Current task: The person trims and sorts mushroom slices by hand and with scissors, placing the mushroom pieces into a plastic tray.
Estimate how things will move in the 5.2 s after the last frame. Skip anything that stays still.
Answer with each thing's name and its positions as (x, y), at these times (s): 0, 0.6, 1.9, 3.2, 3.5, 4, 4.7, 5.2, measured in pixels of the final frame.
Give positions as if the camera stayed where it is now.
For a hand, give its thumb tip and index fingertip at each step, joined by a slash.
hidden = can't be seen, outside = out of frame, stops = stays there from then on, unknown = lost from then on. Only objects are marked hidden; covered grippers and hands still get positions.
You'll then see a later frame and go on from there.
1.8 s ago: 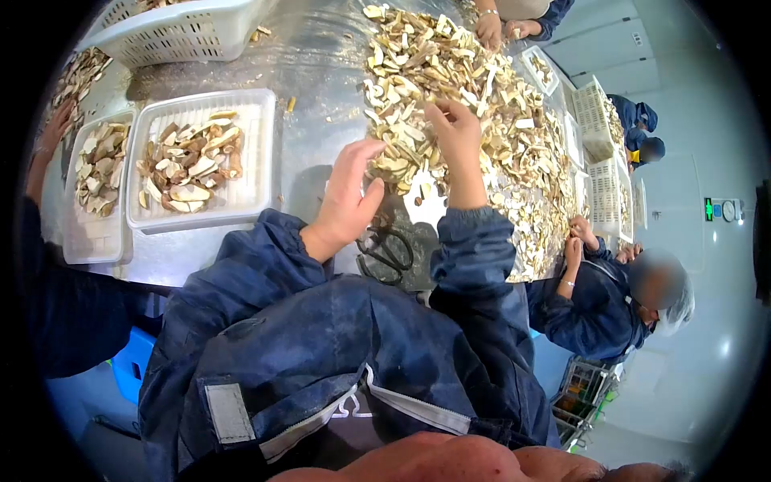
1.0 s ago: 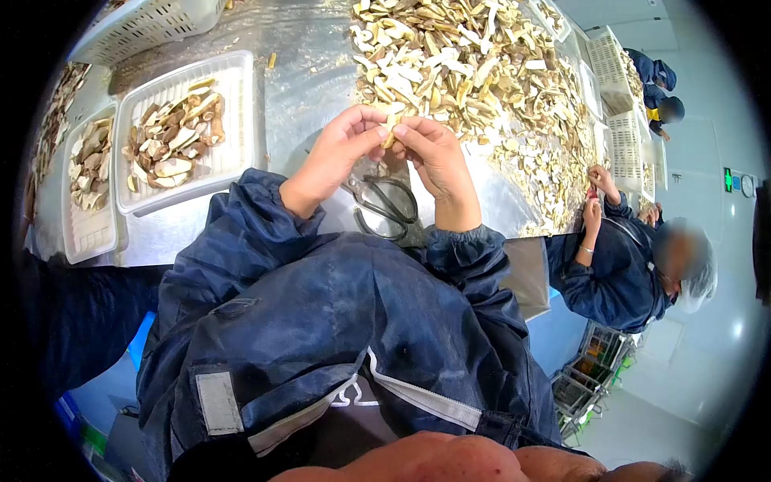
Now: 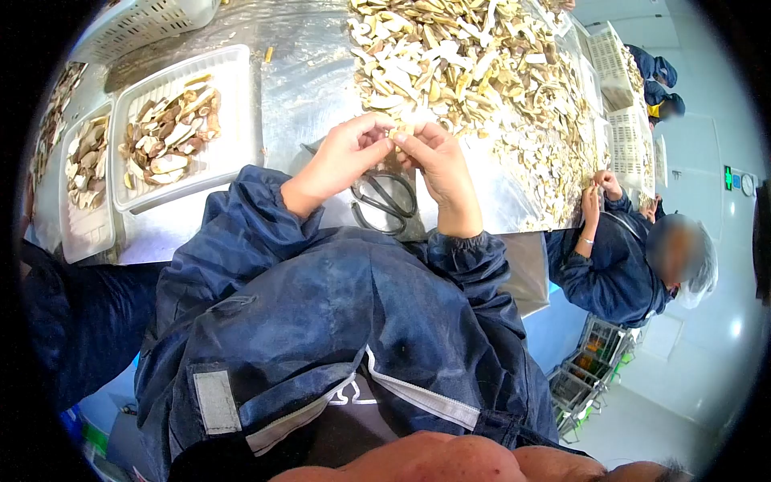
small yellowish mushroom slice: (398, 131) (373, 121) hidden hidden hidden hidden hidden hidden
pale mushroom slice: hidden hidden (398, 153) (383, 122) (390, 130) (393, 135) (351, 112) (355, 111)
left hand: (392, 142)/(399, 128) (360, 107)/(378, 107) (389, 143)/(392, 153) (374, 120)/(375, 115) (387, 137)/(386, 137) (388, 140)/(387, 142) (342, 99)/(354, 102) (316, 84)/(365, 85)
right hand: (401, 136)/(399, 135) (438, 120)/(440, 115) (408, 166)/(405, 173) (394, 132)/(391, 134) (391, 143)/(392, 147) (393, 148)/(394, 152) (427, 134)/(435, 130) (385, 122)/(394, 120)

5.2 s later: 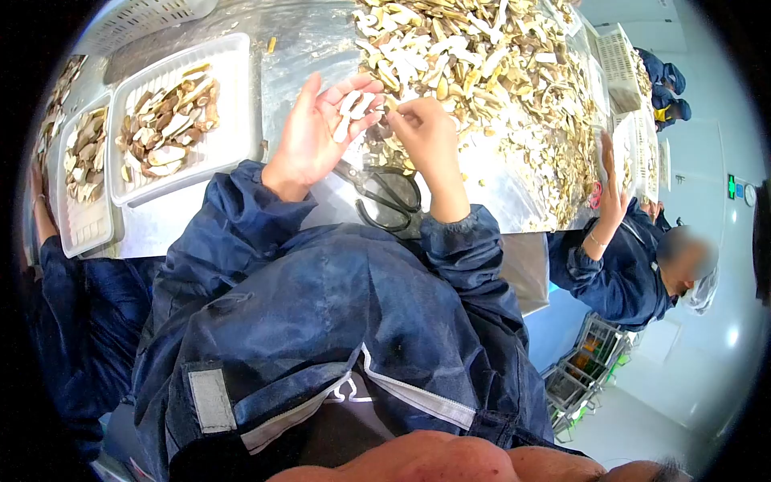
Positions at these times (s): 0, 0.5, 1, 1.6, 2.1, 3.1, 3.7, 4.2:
black-handled scissors: (372, 188) (372, 188) (372, 188) (372, 188) (372, 188) (400, 164) (396, 171) (356, 178)
small bunch of mushroom slices: (347, 117) (349, 144) (350, 129) (347, 133) (359, 160) hidden hidden (239, 117)
broad white mushroom slice: hidden hidden hidden (425, 98) (398, 132) (352, 90) (352, 114) (243, 73)
left hand: (319, 76)/(370, 78) (379, 117)/(387, 117) (348, 96)/(363, 109) (352, 96)/(363, 106) (386, 125)/(396, 139) (348, 94)/(356, 89) (350, 109)/(357, 106) (242, 84)/(242, 68)
right hand: (390, 116)/(399, 115) (391, 126)/(388, 132) (420, 141)/(425, 122) (431, 100)/(431, 100) (408, 129)/(403, 123) (382, 189)/(400, 143) (387, 180)/(397, 155) (369, 193)/(376, 181)

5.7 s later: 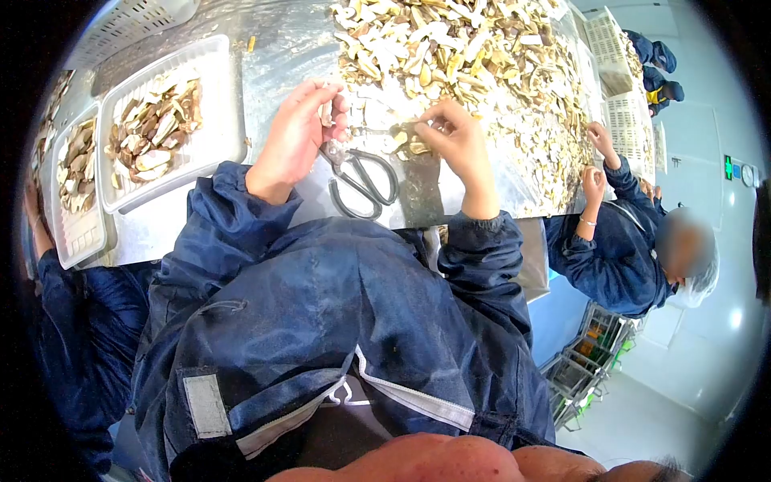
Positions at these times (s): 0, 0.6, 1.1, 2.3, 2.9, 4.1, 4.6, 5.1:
handful of white and brown mushroom slices: (328, 112) (339, 122) (366, 135) (356, 144) (357, 143) (357, 149) stops
left hand: (329, 84)/(342, 89) (323, 82)/(366, 90) (349, 95)/(386, 104) (377, 132)/(382, 124) (362, 114)/(381, 112) (360, 126)/(385, 117) stops
right hand: (419, 129)/(424, 121) (407, 139)/(404, 130) (431, 128)/(432, 122) (379, 154)/(393, 148) (453, 112)/(454, 117) (454, 136)/(459, 136) (460, 131)/(467, 129) (426, 139)/(443, 138)

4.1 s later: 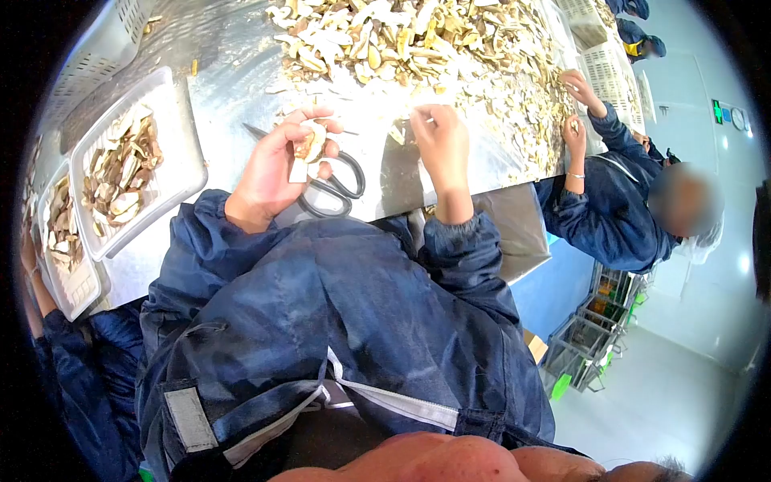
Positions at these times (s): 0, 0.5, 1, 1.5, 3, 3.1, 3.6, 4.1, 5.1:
left hand: (305, 126)/(331, 110) (306, 121)/(331, 111) (310, 124)/(331, 112) (301, 117)/(326, 106) (294, 109)/(328, 111) (297, 109)/(331, 112) stops
right hand: (414, 115)/(419, 113) (419, 108)/(427, 105) (381, 124)/(397, 119) (386, 111)/(393, 109) (397, 110)/(400, 99) (401, 114)/(403, 102) (386, 125)/(393, 124) (382, 131)/(389, 126) (366, 133)/(377, 124)

